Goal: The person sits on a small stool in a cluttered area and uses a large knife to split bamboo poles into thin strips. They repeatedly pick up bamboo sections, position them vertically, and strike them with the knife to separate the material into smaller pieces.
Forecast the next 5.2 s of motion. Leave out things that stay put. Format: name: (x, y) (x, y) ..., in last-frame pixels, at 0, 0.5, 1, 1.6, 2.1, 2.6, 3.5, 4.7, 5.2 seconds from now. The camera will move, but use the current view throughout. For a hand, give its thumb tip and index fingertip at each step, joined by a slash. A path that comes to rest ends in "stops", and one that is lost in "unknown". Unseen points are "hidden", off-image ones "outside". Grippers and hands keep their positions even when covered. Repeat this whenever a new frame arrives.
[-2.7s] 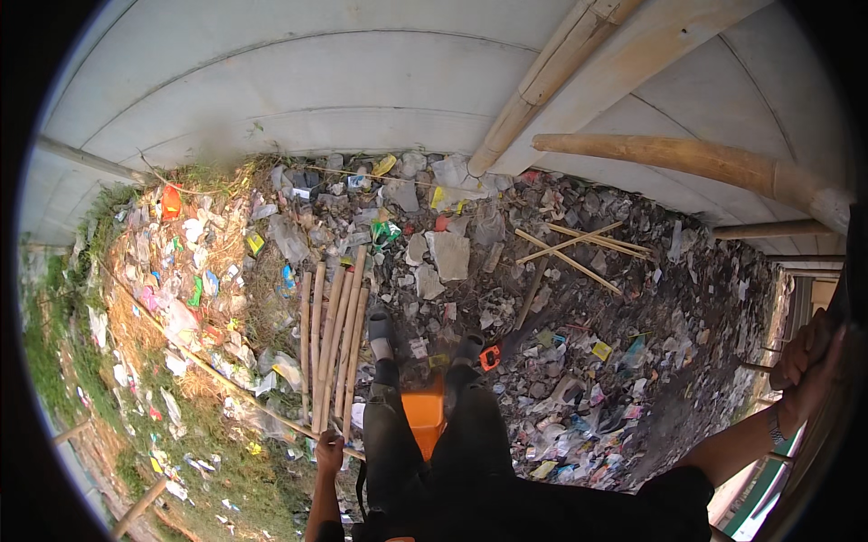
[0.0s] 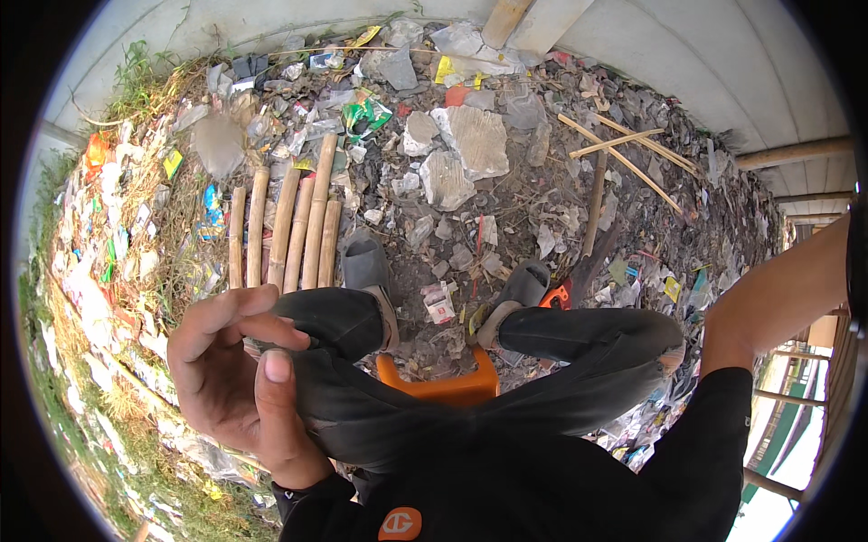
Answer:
large knife: hidden (786, 84) hidden hidden (608, 20) (609, 47) (607, 95) (479, 133) (480, 160)
bamboo section: hidden (703, 19) hidden hidden (574, 16) (581, 14) (596, 12) outside outside
left hand: (276, 351)/(218, 288) (278, 314)/(225, 262) (285, 344)/(223, 274) (250, 324)/(205, 255) (261, 310)/(210, 248) (221, 343)/(179, 261) (293, 295)/(258, 244) outside outside
right hand: (710, 90)/(719, 101) (735, 90)/(744, 97) (759, 95)/(745, 93) unknown

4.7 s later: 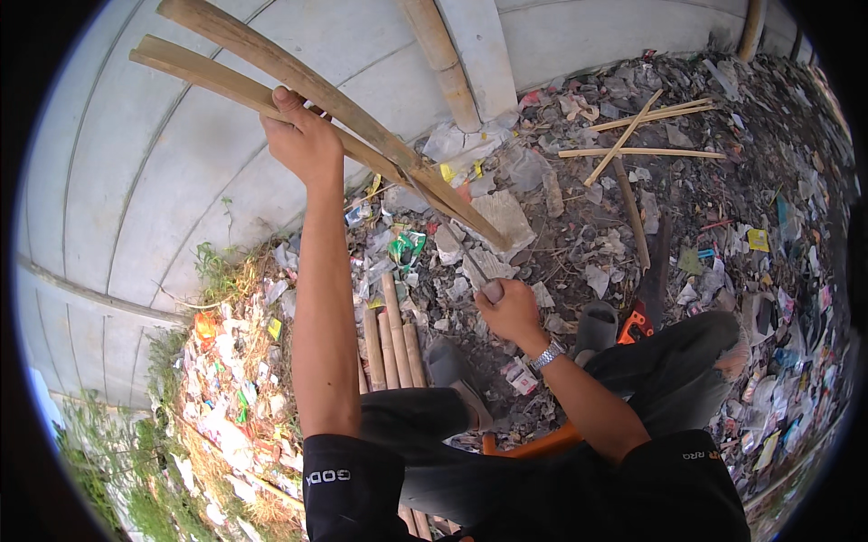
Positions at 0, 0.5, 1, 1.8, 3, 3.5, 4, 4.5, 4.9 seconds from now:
large knife: (454, 238) (487, 249) (449, 259) (446, 272) (554, 256) (557, 214) (738, 19) (607, 506) (663, 466)
bamboo section: (355, 135) (351, 148) (314, 208) (305, 237) (332, 213) (306, 240) (293, 183) (302, 192) (293, 187)
bamboo half: hidden hidden hidden (315, 196) (402, 219) (400, 232) stops
left hand: (275, 86)/(293, 101) (273, 101)/(292, 110) (219, 182)/(246, 180) (213, 223)/(236, 218) (212, 223)/(239, 217) (214, 227)/(240, 218) (244, 167)/(276, 148) stops
right hand: (476, 298)/(488, 300) (490, 270)/(498, 272) (462, 282)/(476, 285) (459, 293)/(468, 290) (526, 288)/(535, 287) (590, 243)/(602, 245) (682, 73)/(686, 115) unknown

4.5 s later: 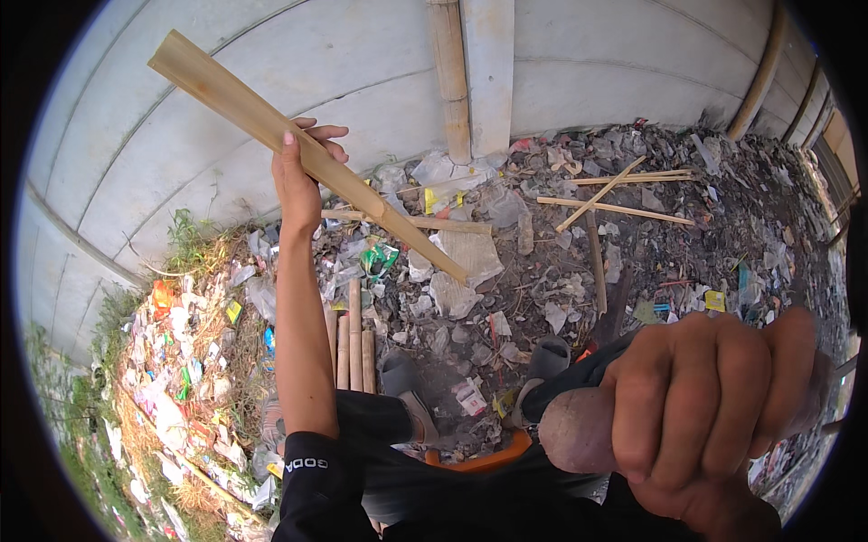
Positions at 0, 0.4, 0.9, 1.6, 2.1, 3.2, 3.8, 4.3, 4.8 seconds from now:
large knife: (597, 427) (636, 404) (677, 397) (755, 110) (633, 43) (592, 34) (720, 78) hidden outside
bamboo section: (323, 165) (317, 158) (328, 153) (411, 84) (452, 83) (464, 92) (508, 109) (463, 55) (505, 90)
left hand: (288, 129)/(314, 121) (287, 127)/(312, 117) (306, 125)/(331, 117) (387, 81)/(434, 95) (435, 90)/(481, 122) (454, 102)/(489, 133) (497, 223)/(474, 199) (465, 194)/(452, 193) (470, 233)/(440, 204)
right hand: outside/(765, 429) (742, 504)/(801, 398) (790, 432)/(801, 376) (759, 186)/(699, 151) (644, 234)/(659, 119) (630, 267)/(635, 152) (720, 283)/(733, 175) unknown

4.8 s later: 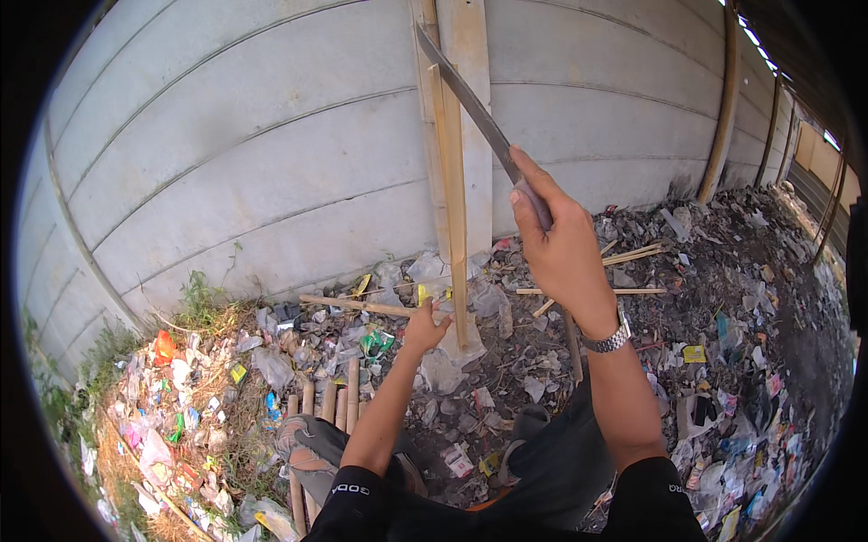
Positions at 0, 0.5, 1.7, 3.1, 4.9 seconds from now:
large knife: (486, 125) (518, 120) (483, 200) (471, 241) (610, 129)
bamboo section: (453, 203) (434, 172) (442, 223) (418, 242) (499, 210)
left hand: (453, 312)/(429, 290) (459, 253)/(448, 249) (405, 286)/(397, 268) (372, 112)/(370, 104) (365, 339)/(363, 311)
right hand: (519, 199)/(521, 152) (569, 198)/(567, 135) (519, 247)/(507, 259) (519, 274)/(513, 306) (579, 63)/(571, 91)

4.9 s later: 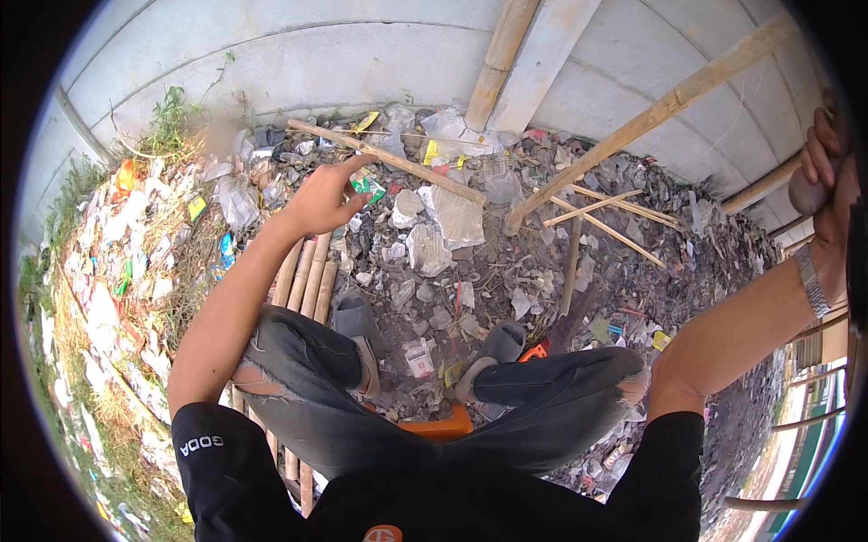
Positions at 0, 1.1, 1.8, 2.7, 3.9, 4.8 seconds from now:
large knife: (822, 169) (565, 110) (783, 107) (523, 176) (440, 152) (438, 232)
bamboo section: (644, 122) (572, 105) (638, 10) (511, 95) (399, 50) (365, 71)
left hand: (364, 199)/(372, 160) (365, 198)/(372, 160) (352, 199)/(356, 162) (363, 187)/(364, 147) outside outside/(384, 2)

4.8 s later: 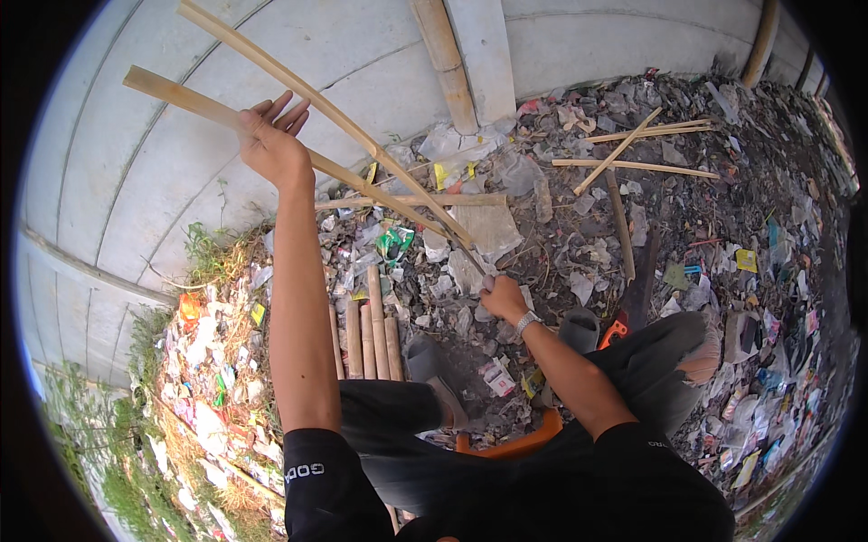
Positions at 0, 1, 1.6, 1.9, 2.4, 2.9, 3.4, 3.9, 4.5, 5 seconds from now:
large knife: (468, 255) (506, 289) (511, 293) (511, 291) (538, 247) (523, 299) (566, 244) (578, 241) (572, 240) (580, 166)
bamboo section: (323, 149) (307, 174) (261, 205) (271, 211) (330, 148) (575, 106) (622, 156) stops
bamboo half: (411, 201) (411, 201) (411, 201) (411, 201) (411, 201) (411, 201) (411, 201) (413, 204) (421, 207) (342, 132)
left hand: (243, 111)/(273, 105) (275, 119)/(280, 125) (165, 170)/(177, 176) (134, 181)/(144, 182) (232, 180)/(237, 167) (577, 125)/(554, 139) (465, 221)/(453, 200) (453, 220)/(461, 210) (457, 211)/(460, 203) (337, 145)/(340, 134)
right hand: (481, 294)/(489, 289) (505, 309)/(512, 306) (510, 311)/(522, 306) (506, 310)/(513, 306) (501, 283)/(504, 289) (503, 303)/(504, 306) (549, 303)/(551, 308) (555, 291)/(556, 296) (550, 296)/(553, 301) (539, 230)/(542, 238)

